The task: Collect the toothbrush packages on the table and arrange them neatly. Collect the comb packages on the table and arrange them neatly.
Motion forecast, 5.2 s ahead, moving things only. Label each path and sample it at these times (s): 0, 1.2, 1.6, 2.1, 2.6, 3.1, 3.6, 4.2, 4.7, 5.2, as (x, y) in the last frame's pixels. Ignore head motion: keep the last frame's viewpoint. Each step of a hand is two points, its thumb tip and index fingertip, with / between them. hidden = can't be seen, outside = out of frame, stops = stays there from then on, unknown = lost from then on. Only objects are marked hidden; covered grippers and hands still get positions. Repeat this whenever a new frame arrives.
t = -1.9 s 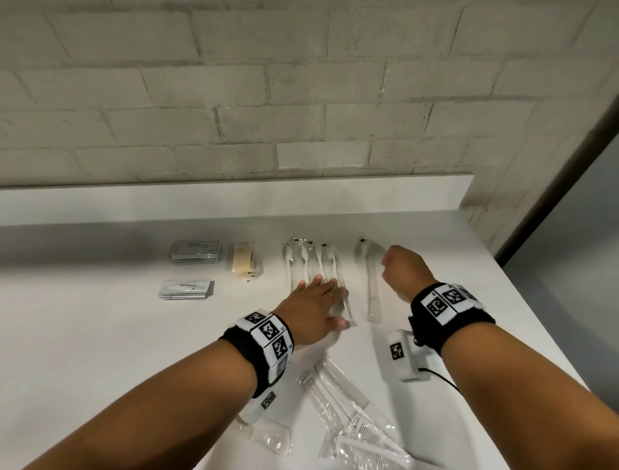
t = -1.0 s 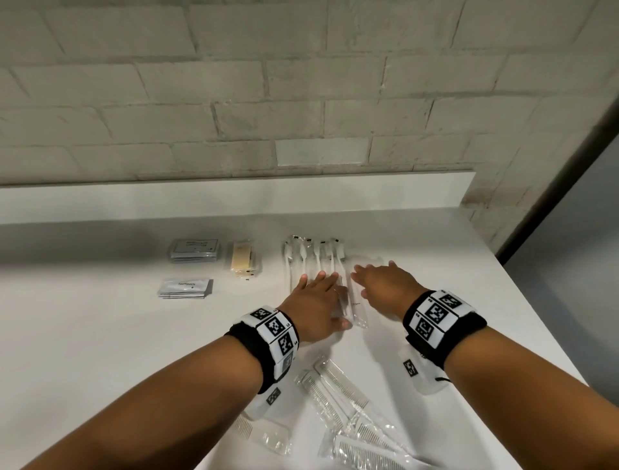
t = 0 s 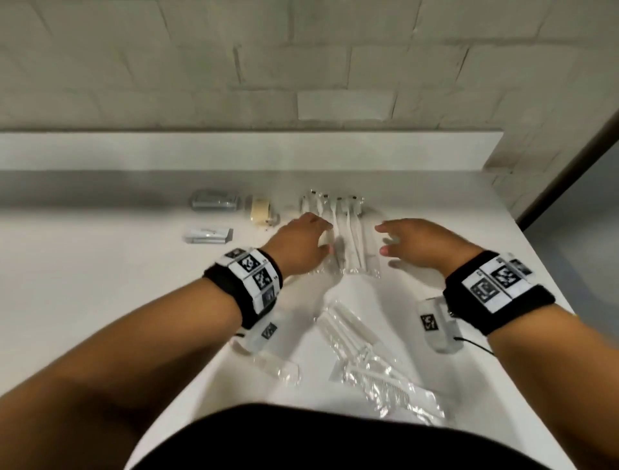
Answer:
wrapped white comb: (348, 339) (369, 299) (284, 331) (327, 330) (360, 356) (403, 273) (424, 253) (413, 244) (404, 241) hidden
wrapped white comb: (397, 388) (445, 326) (454, 342) (395, 354) (391, 354) (462, 298) (470, 244) (466, 250) (455, 236) (427, 230)
wrapped white comb: hidden (415, 401) (415, 401) (419, 396) (444, 344) (466, 298) (486, 257) (482, 266) stops
wrapped white comb: hidden (348, 388) (348, 388) (348, 388) (363, 377) (394, 281) (453, 325) stops
wrapped white comb: (271, 364) (271, 364) (271, 364) (313, 348) (356, 358) (388, 283) (441, 327) stops
left hand: (331, 246)/(332, 223) (336, 311)/(336, 301) (253, 380)/(263, 334) (305, 377)/(302, 352) (337, 383)/(334, 357) (419, 286)/(399, 252) (446, 242)/(440, 246) (430, 228)/(432, 230) (428, 256)/(422, 241) (404, 238)/(388, 222)
right hand: (378, 252)/(375, 227) (465, 359)/(460, 330) (445, 310)/(452, 308) (402, 402)/(414, 352) (403, 390)/(413, 360) (461, 305)/(477, 301) (461, 243)/(471, 240) (460, 241)/(461, 237) (474, 212)/(453, 226) (442, 230)/(433, 210)

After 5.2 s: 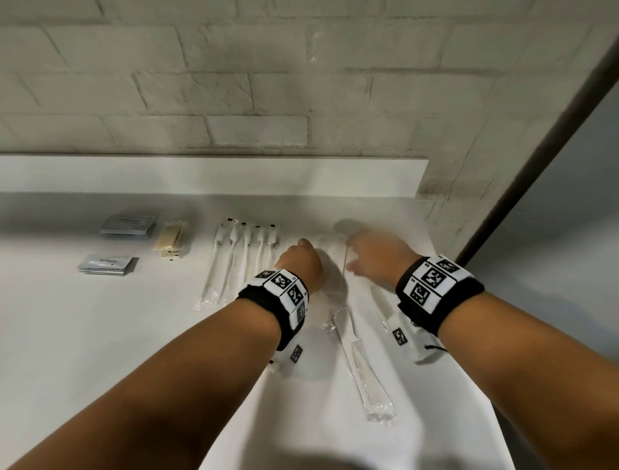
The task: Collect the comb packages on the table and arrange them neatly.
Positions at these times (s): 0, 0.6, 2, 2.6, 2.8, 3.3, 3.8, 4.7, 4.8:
wrapped white comb: (383, 305) hidden (373, 278) (363, 272) (360, 272) (360, 267) (356, 264) stops
wrapped white comb: (365, 366) (365, 366) (365, 366) (365, 366) (365, 366) (365, 366) (365, 366) (410, 265) (399, 273)
left hand: (312, 271)/(300, 253) (327, 270)/(312, 251) (334, 282)/(333, 267) (338, 282)/(338, 257) (332, 271)/(339, 249) (327, 275)/(330, 244) (341, 271)/(342, 245) (335, 278)/(341, 275) (336, 284)/(339, 283)
right hand: (349, 264)/(345, 242) (335, 290)/(339, 258) (388, 265)/(369, 266) (372, 291)/(362, 269) (367, 293)/(359, 263) (366, 290)/(358, 259) (349, 290)/(353, 278) (415, 275)/(422, 272) (416, 287)/(421, 289)

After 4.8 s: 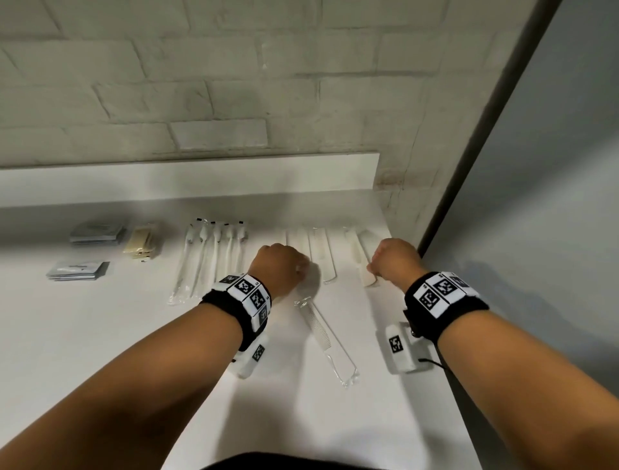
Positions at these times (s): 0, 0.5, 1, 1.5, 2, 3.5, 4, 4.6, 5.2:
wrapped white comb: (280, 254) hidden hidden hidden hidden (289, 257) (301, 259) (280, 259) (279, 260)
wrapped white comb: (301, 252) (301, 248) (303, 251) (312, 253) (322, 254) (322, 254) (324, 253) (302, 257) (302, 260)
wrapped white comb: (360, 256) (355, 253) (346, 250) (344, 248) (344, 248) (347, 252) (347, 248) (348, 242) (348, 242)
wrapped white comb: (327, 341) (327, 341) (327, 341) (327, 341) (343, 322) (365, 241) stops
left hand: (301, 269)/(304, 269) (326, 266)/(325, 258) (329, 268)/(325, 264) (321, 253)/(323, 242) (308, 246)/(308, 239) (333, 270)/(328, 256) (311, 266)/(310, 252) (282, 269)/(290, 257) (281, 272)/(285, 260)
right hand: (373, 266)/(378, 267) (361, 266)/(349, 241) (345, 263)/(345, 241) (326, 274)/(335, 269) (325, 312)/(333, 308) (351, 273)/(346, 259) (334, 273)/(331, 263) (305, 276)/(307, 268) (304, 281)/(302, 269)

